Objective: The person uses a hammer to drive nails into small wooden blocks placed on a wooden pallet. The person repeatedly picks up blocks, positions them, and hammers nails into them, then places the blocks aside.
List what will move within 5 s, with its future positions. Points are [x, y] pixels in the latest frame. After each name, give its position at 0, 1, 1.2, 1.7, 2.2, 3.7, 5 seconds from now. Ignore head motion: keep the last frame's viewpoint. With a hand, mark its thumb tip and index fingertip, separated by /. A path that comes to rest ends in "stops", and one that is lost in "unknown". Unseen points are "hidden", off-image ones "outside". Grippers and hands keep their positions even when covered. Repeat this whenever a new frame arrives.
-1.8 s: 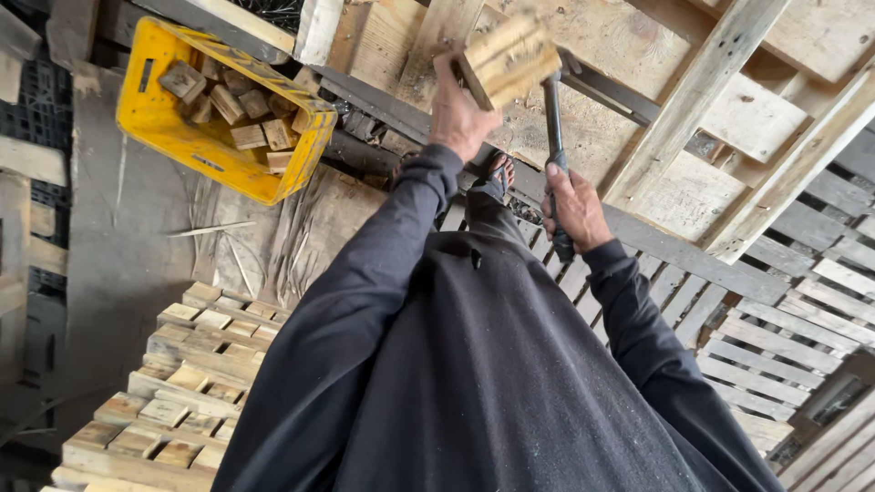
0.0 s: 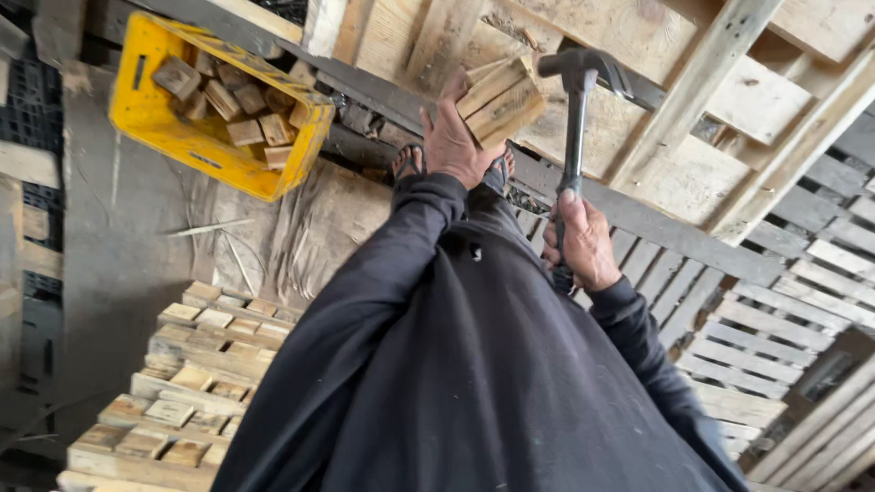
claw hammer with black grip: [574, 157] [811, 258] [573, 156] [521, 196] [586, 191] [599, 131] [648, 149]
cracked wooden block: [500, 104] [508, 100] [512, 97] [485, 133] [479, 125] [531, 92] [484, 69]
left hand: [506, 141]/[458, 79] [517, 135]/[464, 83] [516, 136]/[468, 77] [495, 154]/[465, 114] [489, 155]/[448, 114] [533, 126]/[479, 72] [496, 107]/[443, 40]
right hand: [580, 191]/[562, 213] [744, 272]/[710, 203] [567, 203]/[562, 213] [526, 240]/[539, 234] [572, 233]/[557, 238] [606, 165]/[599, 189] [627, 185]/[632, 190]

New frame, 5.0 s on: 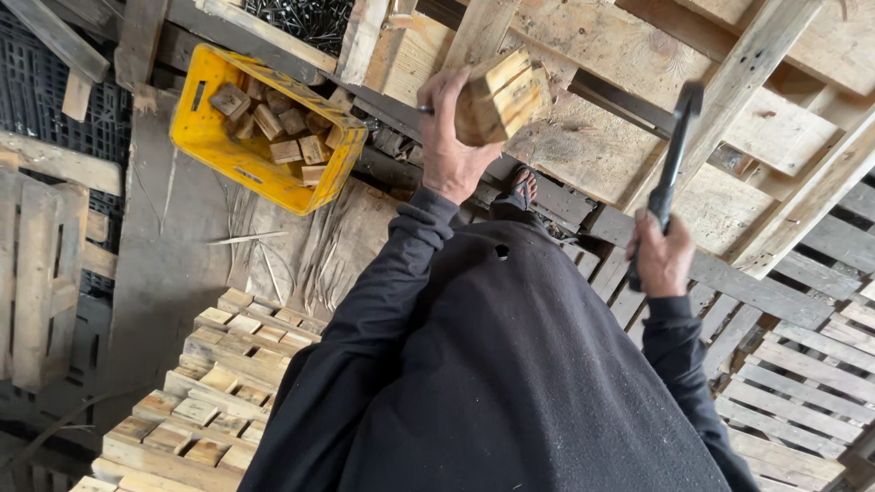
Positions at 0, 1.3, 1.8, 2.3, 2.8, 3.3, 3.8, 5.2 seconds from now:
claw hammer with black grip: [667, 178] [675, 93] [664, 92] [842, 185] outside [645, 206] [660, 199] [684, 125]
cracked wooden block: [500, 98] [563, 101] [567, 124] [567, 124] [570, 142] [577, 151] [551, 154] [580, 103]
left hand: [512, 133]/[462, 72] [518, 99]/[564, 122] [523, 116]/[563, 154] [552, 178]/[523, 129] [560, 176]/[547, 116] [566, 188]/[551, 135] [513, 151]/[554, 157] [515, 204]/[526, 194]
right hand: [644, 212]/[650, 218] [663, 171]/[691, 139] [663, 167]/[687, 143] [771, 233]/[752, 217] outside/[828, 294] [640, 254]/[638, 265] [646, 247]/[634, 260] [649, 178]/[676, 183]

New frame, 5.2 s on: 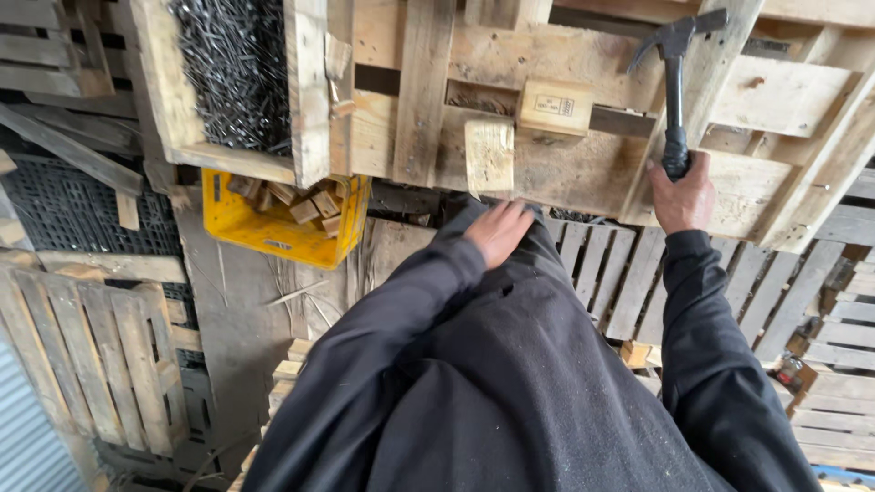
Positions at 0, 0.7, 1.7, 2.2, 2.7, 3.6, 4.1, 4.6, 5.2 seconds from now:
claw hammer with black grip: [674, 96] [680, 106] [686, 119] [686, 121] [692, 120] [690, 101] [683, 81] [686, 74] [620, 192]
cracked wooden block: [554, 108] [570, 109] outside outside outside outside hidden hidden hidden
reddish-brown wooden block: hidden hidden hidden outside outside outside [413, 16] [491, 162] [483, 138]
left hand: [515, 225]/[524, 212] [560, 152]/[587, 86] unknown
right hand: [650, 161]/[683, 157] [654, 167]/[688, 167] [656, 172]/[689, 176] [653, 172]/[686, 177] [656, 171]/[691, 180] [654, 153]/[688, 160] [643, 138]/[683, 136] [646, 137]/[684, 133] [595, 248]/[595, 236]

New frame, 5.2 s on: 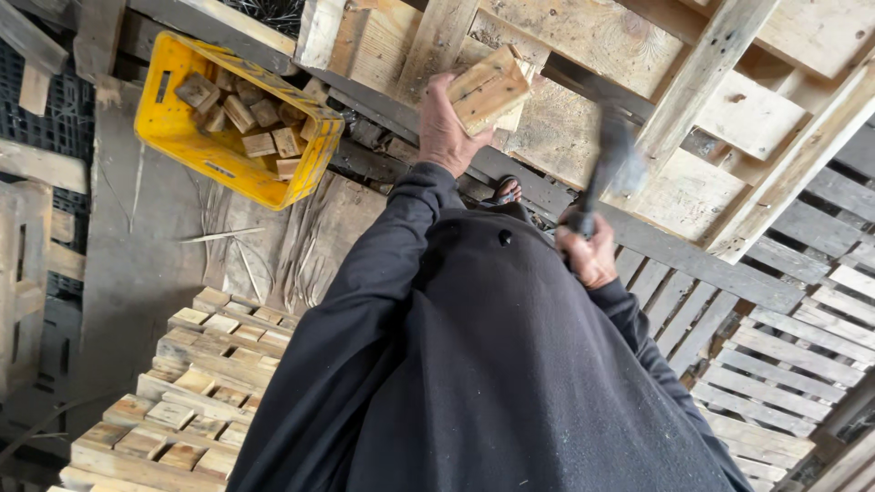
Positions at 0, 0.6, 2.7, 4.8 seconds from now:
claw hammer with black grip: [599, 178] [554, 161] [576, 170] [559, 156]
reddish-brown wooden block: [488, 90] [492, 89] [519, 111] hidden
left hand: [496, 130]/[457, 72] [503, 129]/[459, 77] [518, 156]/[486, 98] outside
right hand: [564, 227]/[565, 217] [555, 195]/[547, 220] [566, 198]/[562, 219] [550, 169]/[572, 189]

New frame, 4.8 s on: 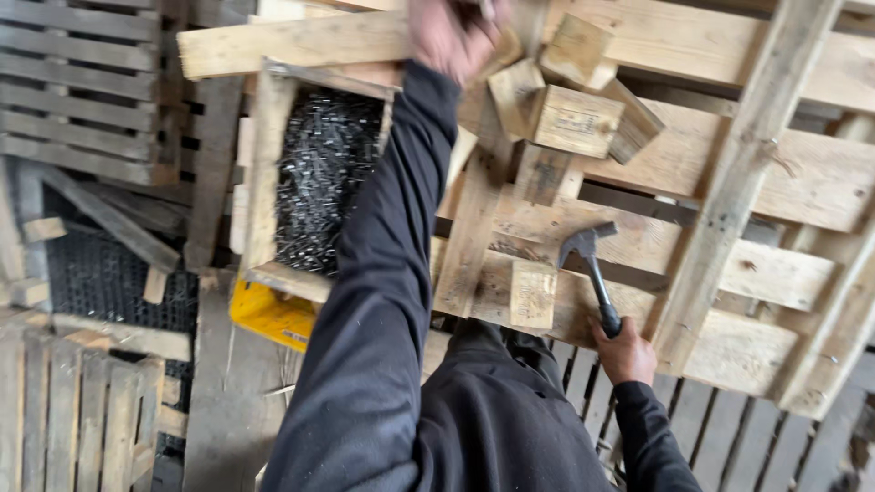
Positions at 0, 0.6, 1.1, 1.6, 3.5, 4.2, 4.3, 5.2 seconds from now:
claw hammer with black grip: [597, 280] [599, 277] [608, 265] [723, 341] stops
pale rough wooden block with number stamp: [532, 294] [532, 294] [532, 294] [532, 294] [567, 316] [559, 311] [557, 310] [550, 304]
wooden block with rectangular stamp: [576, 122] hidden hidden hidden hidden [610, 331] [609, 332] [604, 317]
wooden block stamped QX2-3712: hidden [461, 204] [459, 269] [463, 268] [501, 280] [499, 283] stops
left hand: outside [415, 209]/[445, 197] [473, 292]/[432, 254] [467, 293]/[436, 250] [540, 338]/[556, 284] [522, 324]/[542, 271] [520, 325]/[540, 270] [511, 259]/[480, 214]
right hand: [589, 318]/[617, 331] [592, 314]/[621, 327] [612, 305]/[640, 307] [556, 285]/[518, 264] [581, 146]/[591, 157] [609, 352]/[610, 308] [606, 349]/[606, 308] [635, 361]/[671, 320]

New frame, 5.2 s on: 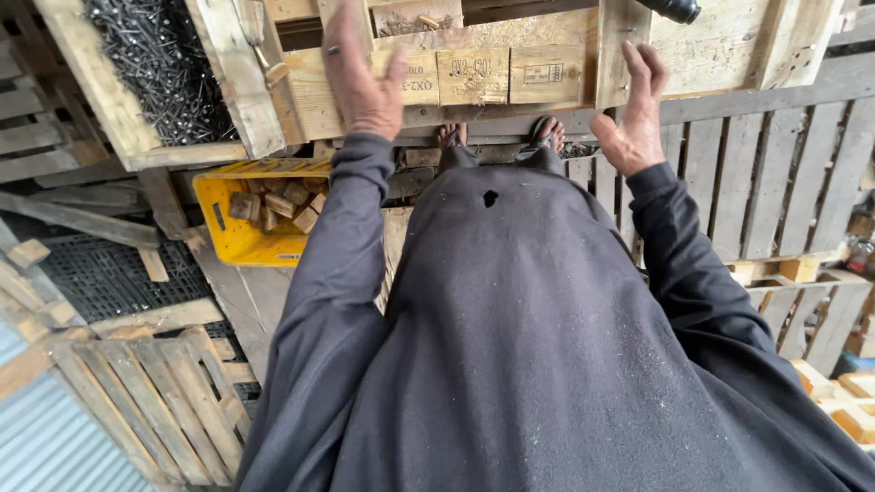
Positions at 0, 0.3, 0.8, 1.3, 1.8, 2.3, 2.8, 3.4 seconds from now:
pale rough wooden block with number stamp: [473, 77] [473, 77] [473, 77] [480, 78] [566, 80] [560, 78] [636, 61] [636, 61]
wooden block with rectangular stamp: [547, 74] [547, 74] [546, 72] [653, 81] [700, 74] [718, 55] [728, 46] [728, 46]
left hand: [410, 36]/outside [392, 93]/[361, 48] [412, 101]/[390, 43] [468, 108]/[479, 30] [548, 92]/[567, 50] [536, 120]/[546, 52] [620, 117]/[610, 41] [764, 431]/[785, 443]
right hand: [599, 119]/[625, 48] [573, 117]/[585, 44] [547, 110]/[543, 40] [623, 123]/[680, 59] [683, 108]/[705, 43] [711, 89]/[726, 16] [657, 176]/[668, 159] [651, 147]/[652, 140]

